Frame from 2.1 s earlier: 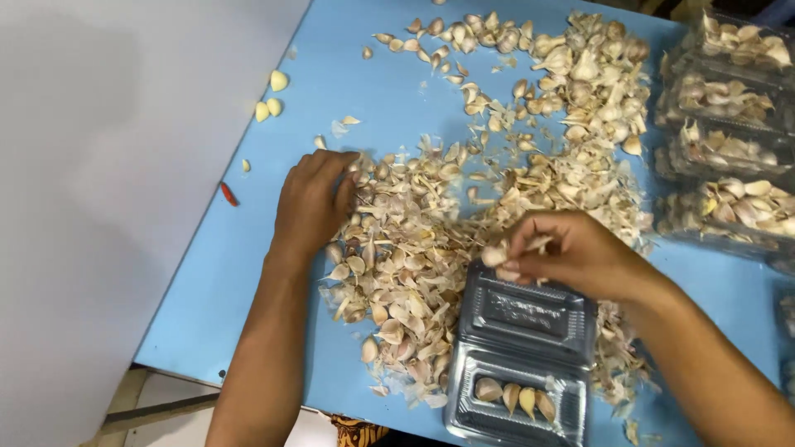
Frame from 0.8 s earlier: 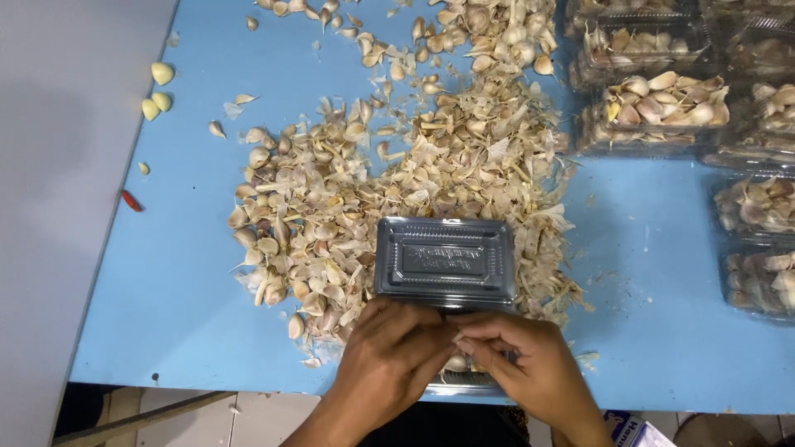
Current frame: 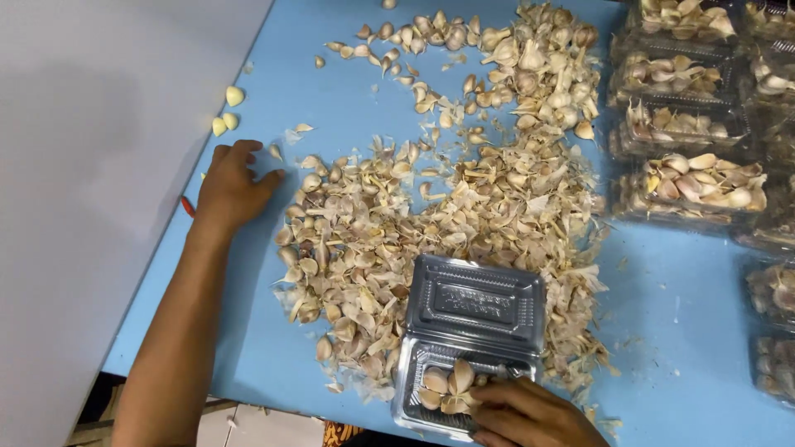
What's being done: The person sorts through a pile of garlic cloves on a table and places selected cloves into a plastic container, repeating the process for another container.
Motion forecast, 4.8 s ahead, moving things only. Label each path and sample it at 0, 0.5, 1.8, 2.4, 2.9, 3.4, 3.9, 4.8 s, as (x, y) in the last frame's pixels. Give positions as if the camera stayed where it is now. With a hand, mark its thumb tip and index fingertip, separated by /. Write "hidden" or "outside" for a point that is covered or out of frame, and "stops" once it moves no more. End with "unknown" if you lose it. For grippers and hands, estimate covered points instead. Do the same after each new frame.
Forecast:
small handful of garlic cloves: (462, 385) (460, 383) (471, 387) (478, 388) (473, 391) (468, 382) stops
single pale garlic clove: (276, 153) (274, 149) (268, 154) (456, 366) (458, 368) (441, 361) (426, 353) (426, 353)
left hand: (282, 173)/(261, 145) (276, 155)/(267, 149) (270, 163)/(267, 154) (446, 394)/(450, 384) (454, 399)/(459, 386) (443, 395)/(440, 383) (431, 292)/(435, 274) (426, 113)/(424, 80)
right hand: (475, 434)/(472, 411) (475, 422)/(465, 406) (505, 419)/(487, 401) (514, 406)/(507, 379) (492, 419)/(479, 407) (532, 387)/(526, 365) (491, 161)/(491, 140) (459, 113)/(457, 91)

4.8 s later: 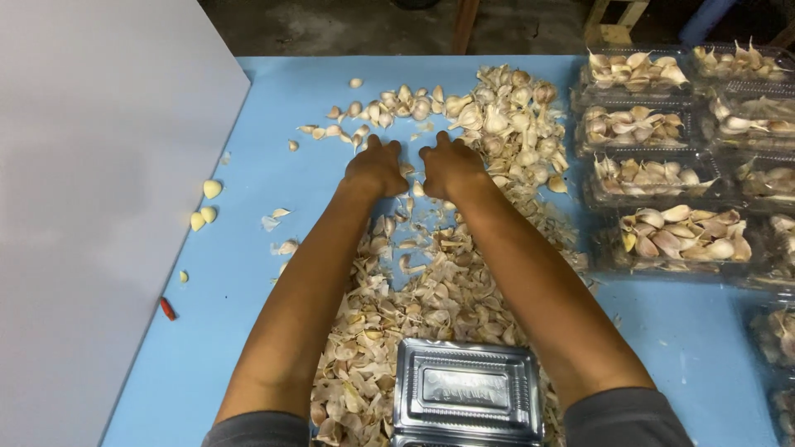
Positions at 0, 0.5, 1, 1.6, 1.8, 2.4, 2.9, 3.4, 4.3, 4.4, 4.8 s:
white garlic clove: hidden hidden (402, 179) (393, 209) (408, 285) outside outside hidden hidden hidden hidden
few cream garlic cloves: hidden hidden hidden (487, 186) (514, 238) outside outside outside outside outside outside
left hand: (399, 184)/(395, 151) (404, 190)/(402, 171) (395, 198)/(401, 182) (397, 220)/(407, 208) (414, 303)/(428, 297) outside outside outside outside outside outside
right hand: (431, 181)/(428, 159) (436, 183)/(427, 166) (458, 190)/(441, 185) (468, 205)/(466, 193) (507, 234)/(493, 227) outside outside outside outside outside outside

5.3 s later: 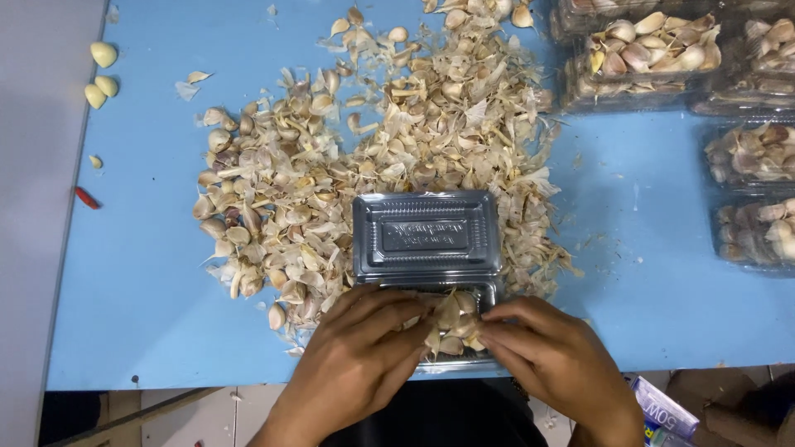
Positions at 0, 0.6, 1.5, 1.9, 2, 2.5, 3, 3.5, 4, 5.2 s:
clear plastic clamshell container: (426, 281) (426, 281) (426, 281) (426, 281) (426, 281) (426, 281) (431, 283) (428, 267) (424, 221) (426, 218)
few cream garlic cloves: (465, 317) (448, 309) (444, 309) (444, 309) (444, 309) (444, 309) hidden hidden hidden hidden
left hand: (430, 348)/(434, 325) (375, 338)/(380, 328) (320, 290)/(324, 277) (321, 291)/(321, 282) (322, 291)/(319, 285) (321, 296)/(323, 294) (360, 380)/(375, 303) (398, 361)/(387, 293) (400, 304)/(383, 240) (375, 185)/(349, 142)
right hand: (484, 344)/(476, 331) (443, 354)/(444, 341) (414, 235)/(411, 217) (378, 129)/(342, 120) (363, 138)/(345, 131) (377, 131)/(356, 118) (425, 341)/(424, 326) (439, 366)/(430, 291) (434, 312)/(423, 239) (478, 188)/(492, 150)

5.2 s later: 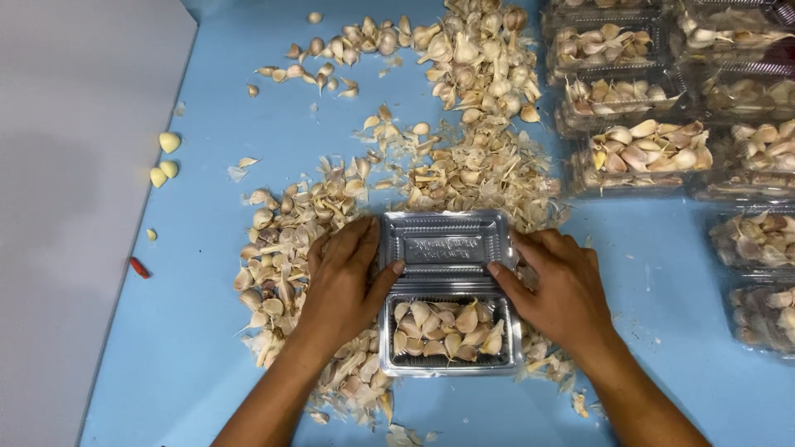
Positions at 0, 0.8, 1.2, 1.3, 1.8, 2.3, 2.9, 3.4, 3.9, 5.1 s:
left hand: (403, 264)/(380, 224) (387, 262)/(381, 241) (389, 265)/(394, 235) (388, 266)/(395, 241) (385, 271)/(397, 264) (403, 297)/(399, 297) (406, 317)/(404, 315) (409, 314)/(409, 316) (413, 311)/(412, 310) (383, 273)/(373, 231)
right hand: (497, 267)/(510, 233) (512, 259)/(528, 218) (513, 257)/(520, 222) (511, 258)/(516, 226) (506, 267)/(496, 262) (501, 282)/(501, 280) (480, 312)/(498, 293) (462, 325)/(462, 327) (462, 322)/(464, 325) (514, 264)/(530, 220)

